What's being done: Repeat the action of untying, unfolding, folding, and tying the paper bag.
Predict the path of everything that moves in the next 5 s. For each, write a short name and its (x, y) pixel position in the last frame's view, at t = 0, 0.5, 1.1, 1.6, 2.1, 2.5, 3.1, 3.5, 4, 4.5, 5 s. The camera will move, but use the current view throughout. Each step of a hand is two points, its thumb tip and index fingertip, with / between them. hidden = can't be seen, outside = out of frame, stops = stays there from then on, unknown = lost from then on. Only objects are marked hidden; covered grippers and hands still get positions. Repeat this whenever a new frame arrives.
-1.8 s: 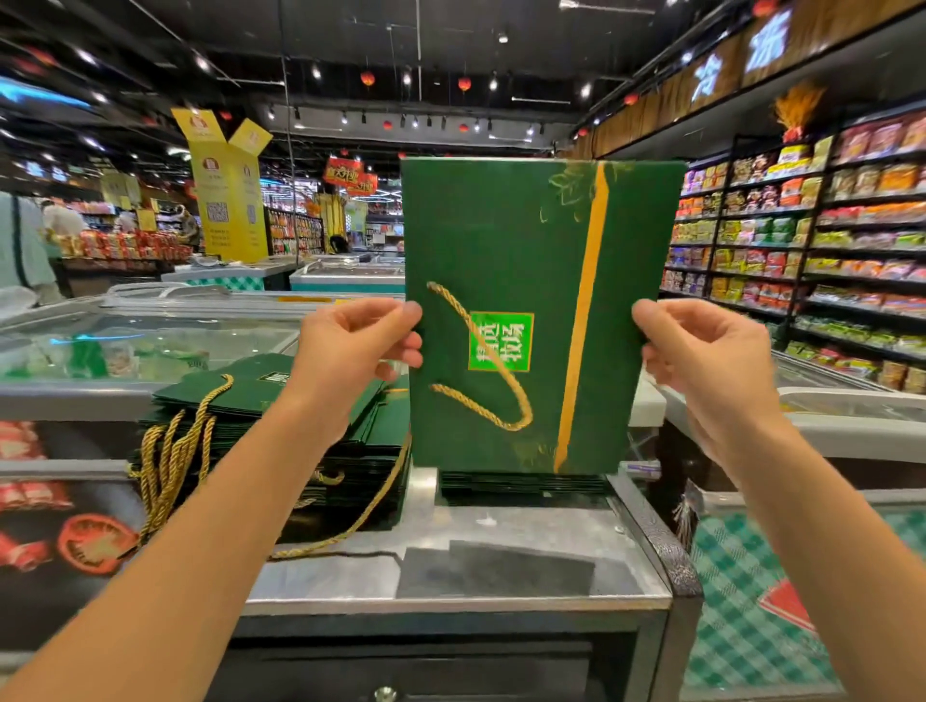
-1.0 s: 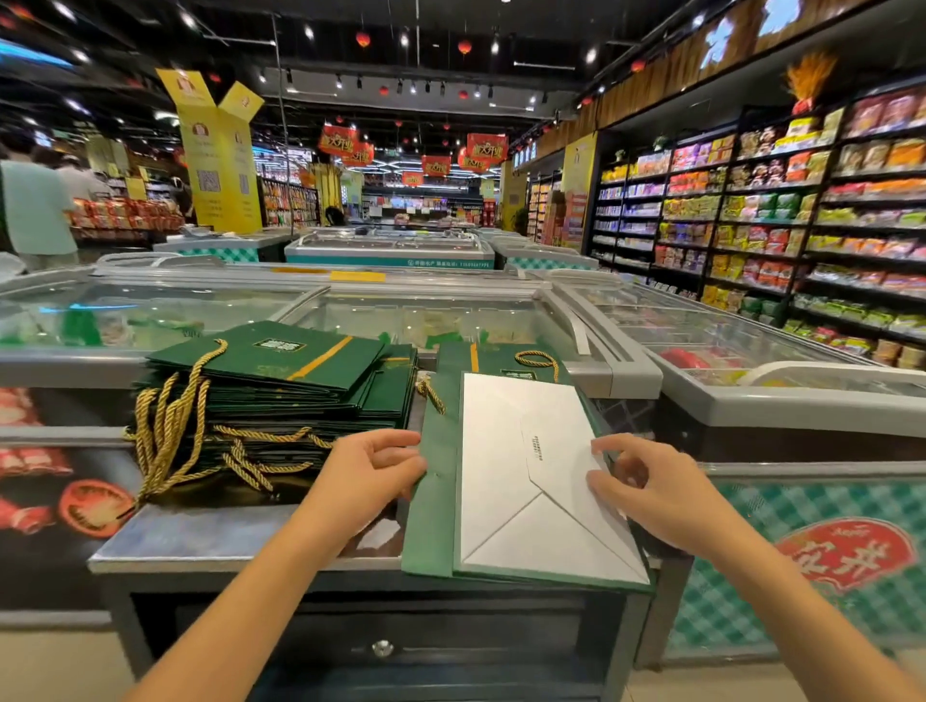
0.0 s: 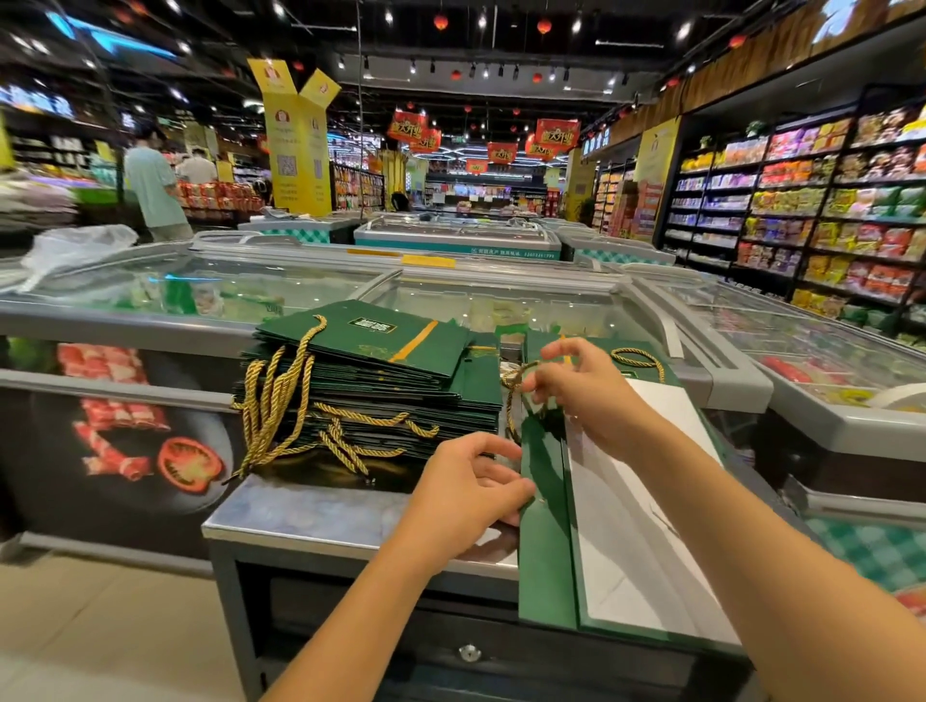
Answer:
green paper gift bag with gold rope handles: (615, 499) (638, 493) (633, 498) (629, 497) (627, 494) (625, 498) (627, 499) (623, 498) (624, 497) (625, 503) (630, 502)
left hand: (534, 484)/(524, 456) (536, 484)/(526, 458) (536, 485)/(530, 461) (528, 485)/(524, 458) (527, 504)/(533, 455) (526, 503)/(533, 451) (535, 498)/(548, 441) (530, 508)/(546, 480) (485, 446)/(494, 457) (514, 444)/(521, 463) (523, 479)/(521, 484)
right hand: (540, 374)/(539, 355) (606, 374)/(596, 367) (578, 460)/(558, 429) (567, 470)/(567, 464) (570, 490)/(571, 495) (566, 497)/(571, 503) (560, 503)/(535, 475) (560, 506)/(549, 489) (567, 505)/(547, 488) (568, 490)/(548, 475) (581, 452)/(613, 479)

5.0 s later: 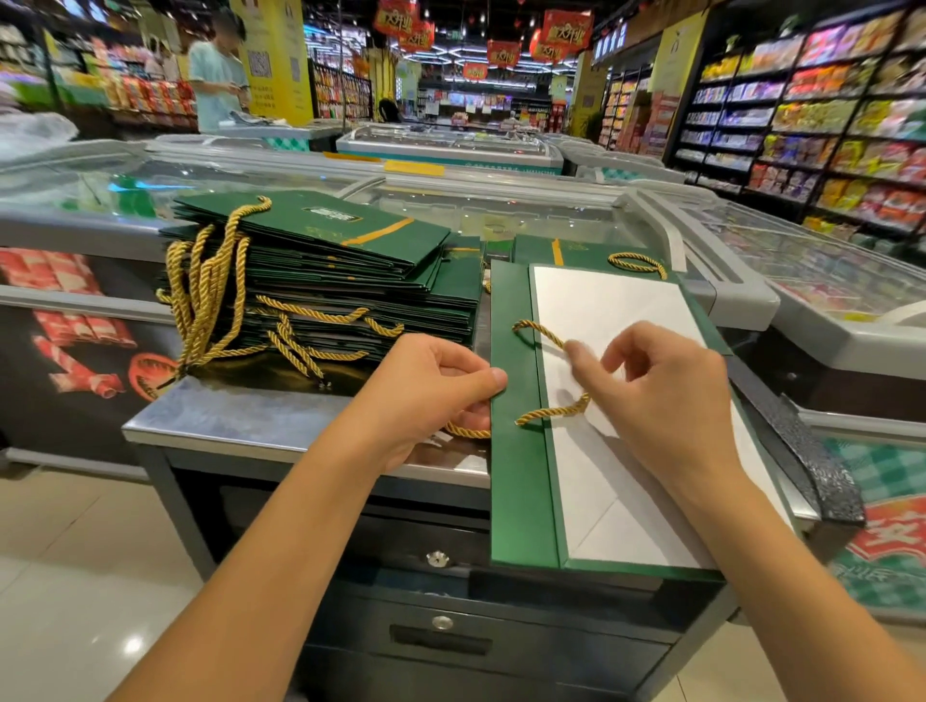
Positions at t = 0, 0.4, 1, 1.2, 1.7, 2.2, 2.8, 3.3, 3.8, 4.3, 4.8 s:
green paper gift bag with gold rope handles: (619, 405) (613, 411) (608, 414) (605, 412) (607, 409) (623, 412) (642, 382) (779, 112) (708, 229) (658, 224) (616, 262)
left hand: (499, 381)/(496, 387) (498, 382)/(494, 392) (495, 384)/(494, 392) (495, 383)/(493, 392) (494, 382)/(495, 391) (494, 378)/(494, 388) (492, 336)/(502, 351) (530, 152)/(537, 160) (516, 182)/(542, 162) (589, 247)/(549, 183) (571, 263)/(542, 227)
right hand: (566, 351)/(601, 382) (592, 359)/(598, 368) (588, 369)/(585, 372) (617, 342)/(612, 344) (660, 324)/(673, 308) (694, 348)/(699, 344) (764, 334)/(757, 343) outside (843, 227)/(834, 200) (741, 263)/(753, 230) (680, 295)/(691, 269)

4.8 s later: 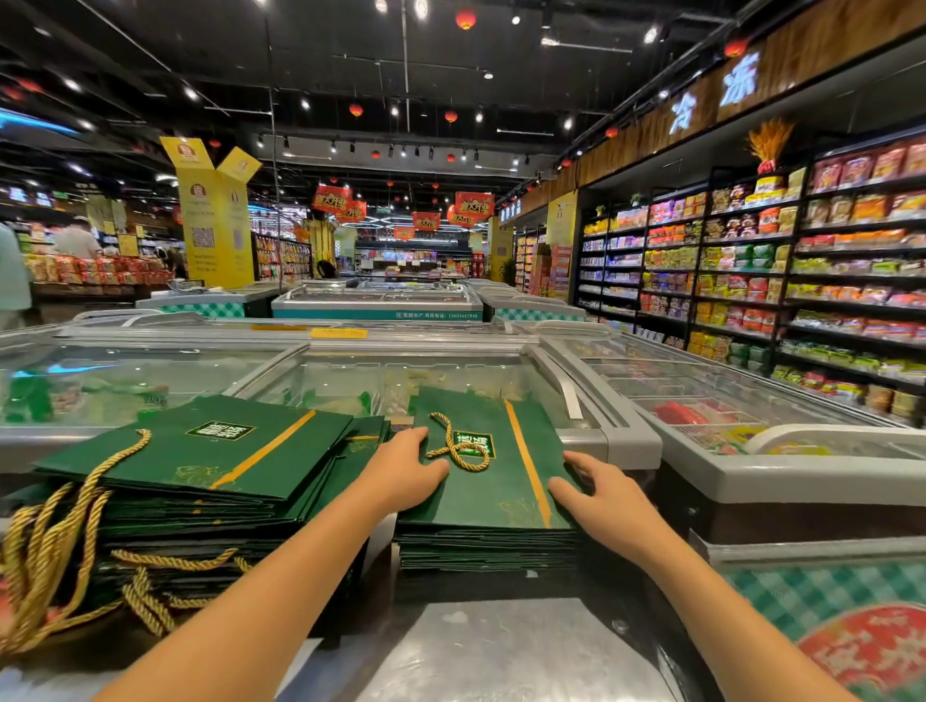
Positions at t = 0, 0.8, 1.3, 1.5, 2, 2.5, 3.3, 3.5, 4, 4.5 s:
green paper gift bag with gold rope handles: (488, 456) (482, 466) (481, 479) (480, 477) (464, 471) stops
green paper gift bag with gold rope handles: (207, 444) (207, 444) (207, 444) (207, 444) (248, 446) (221, 445) (383, 427) (456, 483) (476, 517) (477, 522)
left hand: (451, 458)/(427, 421) (478, 448)/(472, 426) (474, 465)/(472, 443) (474, 464)/(470, 446) (225, 413)/(218, 414) (80, 452)/(75, 458) (225, 496)/(224, 482) (327, 558)/(325, 535) (359, 600)/(356, 575) (353, 605)/(351, 583)
right hand: (549, 479)/(559, 447) (486, 459)/(503, 429) (486, 476)/(499, 447) (484, 473)/(499, 456) (325, 444)/(350, 478) (266, 474)/(326, 485) (477, 500)/(489, 483) (556, 562)/(559, 560) (567, 602)/(596, 576) outside/(353, 698)

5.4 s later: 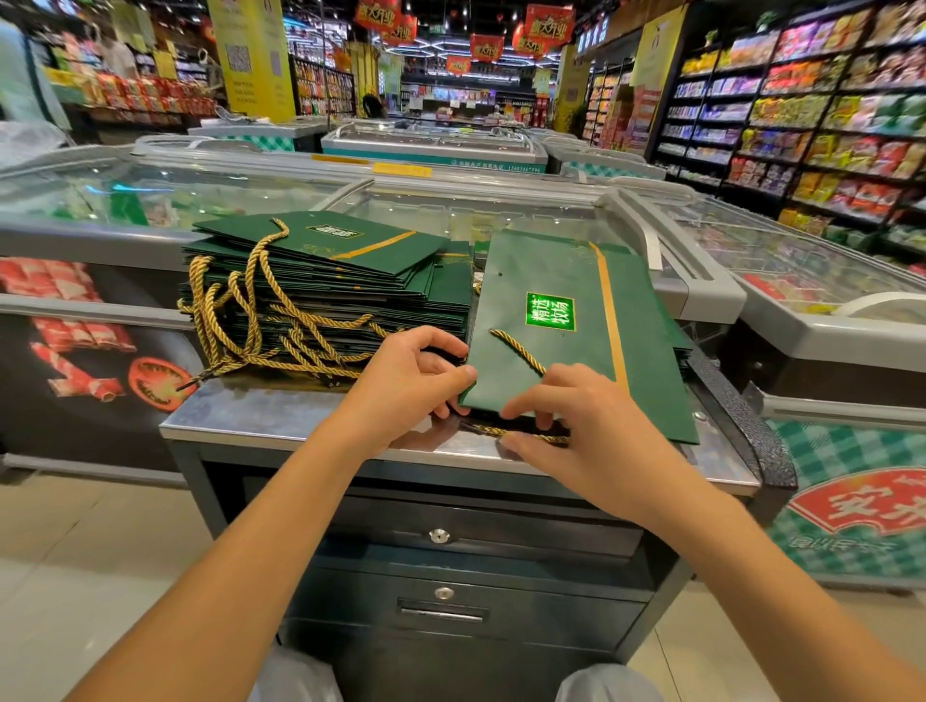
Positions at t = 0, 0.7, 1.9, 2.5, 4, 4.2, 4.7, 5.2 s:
green paper gift bag with gold rope handles: (572, 330) (583, 352) (574, 451) (573, 449) (576, 440) stops
left hand: (475, 367)/(472, 353) (479, 379)/(483, 349) (486, 383)/(477, 377) (478, 378)/(486, 372) (462, 331)/(463, 357) (493, 351)/(482, 370) (486, 380)/(483, 376) (484, 380)/(479, 373)
right hand: (498, 438)/(497, 422) (542, 368)/(544, 378) (525, 356)/(519, 351) (521, 360)/(518, 356) (528, 372)/(505, 347) (528, 368)/(500, 341) (512, 359)/(515, 355) (549, 333)/(550, 311)

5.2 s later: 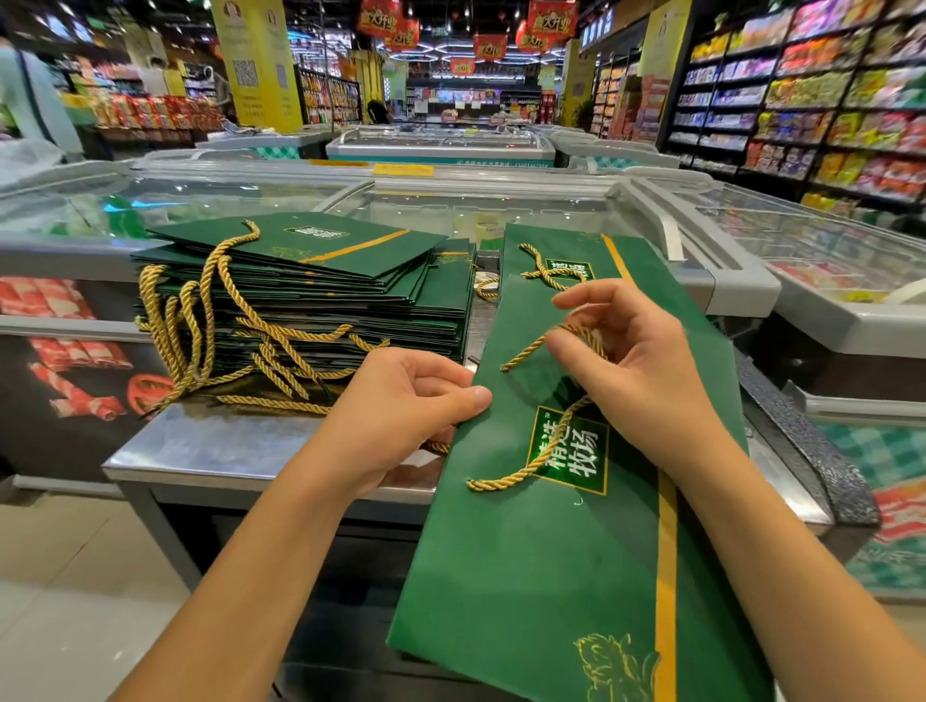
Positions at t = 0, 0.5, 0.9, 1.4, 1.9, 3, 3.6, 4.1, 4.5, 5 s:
green paper gift bag with gold rope handles: (593, 463) (587, 465) (584, 463) (574, 447) (583, 380) (585, 206) (634, 240) (582, 324) (609, 385) (623, 417)
left hand: (481, 398)/(477, 389) (480, 389)/(475, 379) (478, 385)/(476, 380) (461, 378)/(461, 370) (442, 326)/(450, 324) (500, 144)/(510, 164) (543, 330)/(529, 317) (494, 324)/(504, 305) (514, 373)/(475, 388) (589, 453)/(566, 459)
right hand: (557, 339)/(557, 313) (628, 391)/(610, 356) (637, 383)/(611, 359) (637, 404)/(654, 354) (705, 375)/(712, 350) (733, 296)/(711, 180) (875, 263)/(868, 213) (669, 420)/(672, 348) (619, 476)/(629, 483) (656, 379)/(662, 396)

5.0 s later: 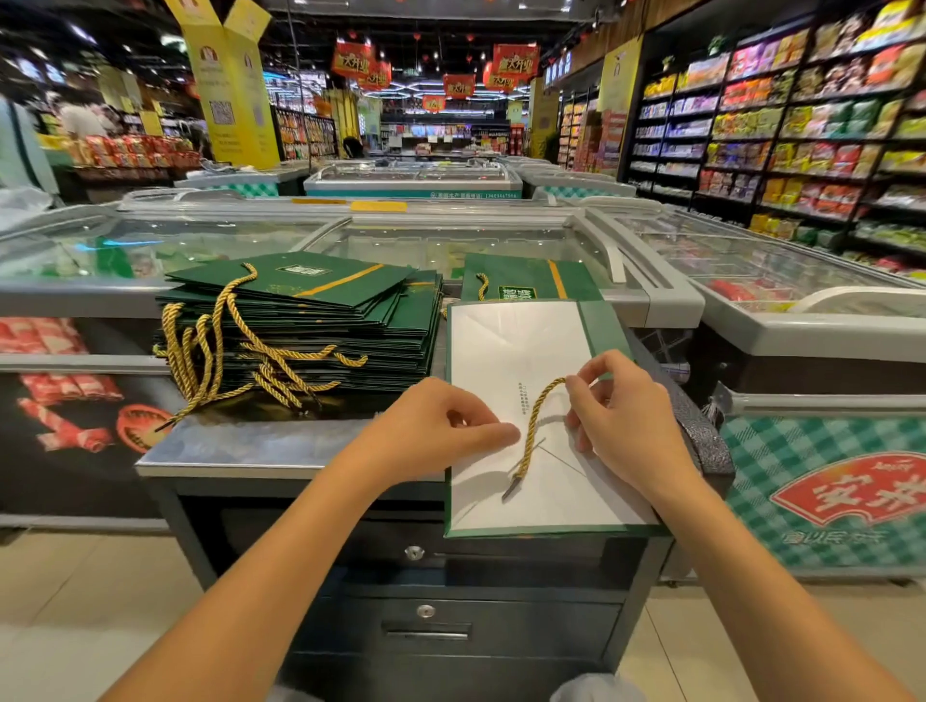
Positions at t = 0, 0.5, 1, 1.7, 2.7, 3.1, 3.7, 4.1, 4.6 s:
green paper gift bag with gold rope handles: (547, 405) (549, 411) (544, 409) (543, 412) (554, 415) (538, 428) (544, 429) stops
left hand: (519, 432)/(506, 439) (531, 434)/(523, 449) (510, 374)/(495, 361) (513, 386)/(517, 375) (529, 397)/(531, 391) (584, 346)/(590, 350) (591, 356)/(597, 352) (595, 350)/(597, 334) (610, 346)/(601, 313)
right hand: (572, 376)/(577, 389) (562, 384)/(571, 394) (538, 411)/(544, 404) (550, 400)/(548, 401) (615, 353)/(615, 333) (602, 376)/(614, 355) (623, 366)/(612, 352) (617, 359)/(605, 339) (609, 368)/(602, 338)

